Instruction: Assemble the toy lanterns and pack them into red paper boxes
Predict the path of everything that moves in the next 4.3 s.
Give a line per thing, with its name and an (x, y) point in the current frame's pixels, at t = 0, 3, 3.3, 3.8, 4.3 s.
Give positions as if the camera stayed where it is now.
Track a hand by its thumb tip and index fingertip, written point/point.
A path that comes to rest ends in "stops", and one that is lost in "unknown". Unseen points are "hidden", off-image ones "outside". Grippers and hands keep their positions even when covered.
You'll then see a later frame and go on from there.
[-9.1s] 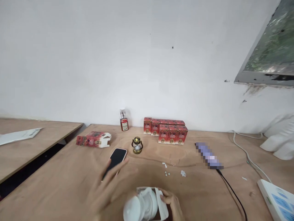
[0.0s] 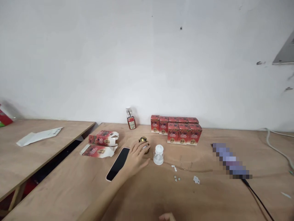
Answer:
white toy lantern: (158, 155) outside (176, 218) outside outside
left hand: (146, 157)/(148, 146) (179, 213)/(155, 214) (173, 190)/(154, 199) outside outside

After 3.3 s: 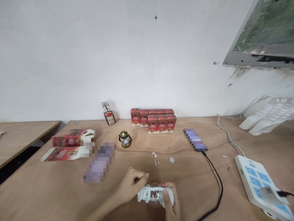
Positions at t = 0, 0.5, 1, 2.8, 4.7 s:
white toy lantern: (155, 195) (152, 218) (156, 216) hidden (185, 181)
thin wire lantern handle: hidden hidden hidden (149, 143) (161, 149)
left hand: (152, 173)/(136, 186) (154, 205)/(134, 212) outside (147, 142)/(147, 147) (174, 188)/(170, 188)
right hand: (166, 191)/(161, 189) (162, 206)/(155, 204) (161, 217)/(154, 208) unknown

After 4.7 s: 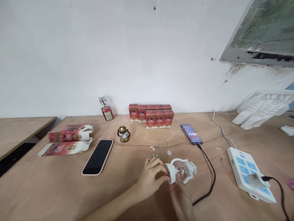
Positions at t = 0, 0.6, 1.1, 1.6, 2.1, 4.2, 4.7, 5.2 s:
white toy lantern: (181, 171) (188, 170) (174, 167) (172, 167) (172, 165) (172, 166) (173, 167) (173, 169)
small white battery cover: hidden (177, 167) (168, 165) (167, 165) (166, 164) hidden hidden hidden
left hand: (171, 177)/(167, 177) (156, 153)/(155, 155) (151, 146)/(150, 145) (151, 145)/(151, 146) (150, 145)/(151, 147) (165, 175)/(160, 171) (160, 169)/(163, 173) (161, 174)/(162, 168)
right hand: (177, 174)/(182, 161) (184, 166)/(189, 164) (177, 165)/(176, 162) stops

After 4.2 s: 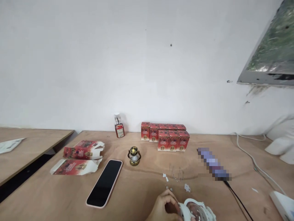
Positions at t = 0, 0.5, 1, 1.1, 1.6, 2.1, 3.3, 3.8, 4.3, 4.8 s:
white toy lantern: (196, 212) (196, 213) (196, 217) (197, 220) outside outside (193, 219) (193, 218) outside outside
small white battery cover: hidden hidden hidden hidden hidden hidden hidden hidden (181, 203) (188, 179)
left hand: outside/(179, 216) (179, 214)/(182, 219) outside/(181, 211) outside/(181, 211) outside/(181, 214) outside/(179, 213) (185, 218)/(184, 215) (183, 220)/(183, 214) (185, 203)/(190, 199) (185, 185)/(188, 175)

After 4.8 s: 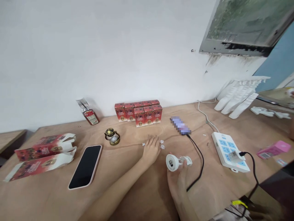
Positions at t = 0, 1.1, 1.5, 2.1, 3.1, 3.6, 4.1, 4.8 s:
white toy lantern: (178, 162) (153, 163) (155, 151) (154, 144) stops
left hand: (159, 147)/(161, 139) (145, 166)/(150, 166) (148, 156)/(151, 156) (147, 149)/(148, 149) stops
right hand: (185, 159)/(178, 155) (158, 154)/(152, 156) (158, 145)/(155, 147) (155, 140)/(153, 142) stops

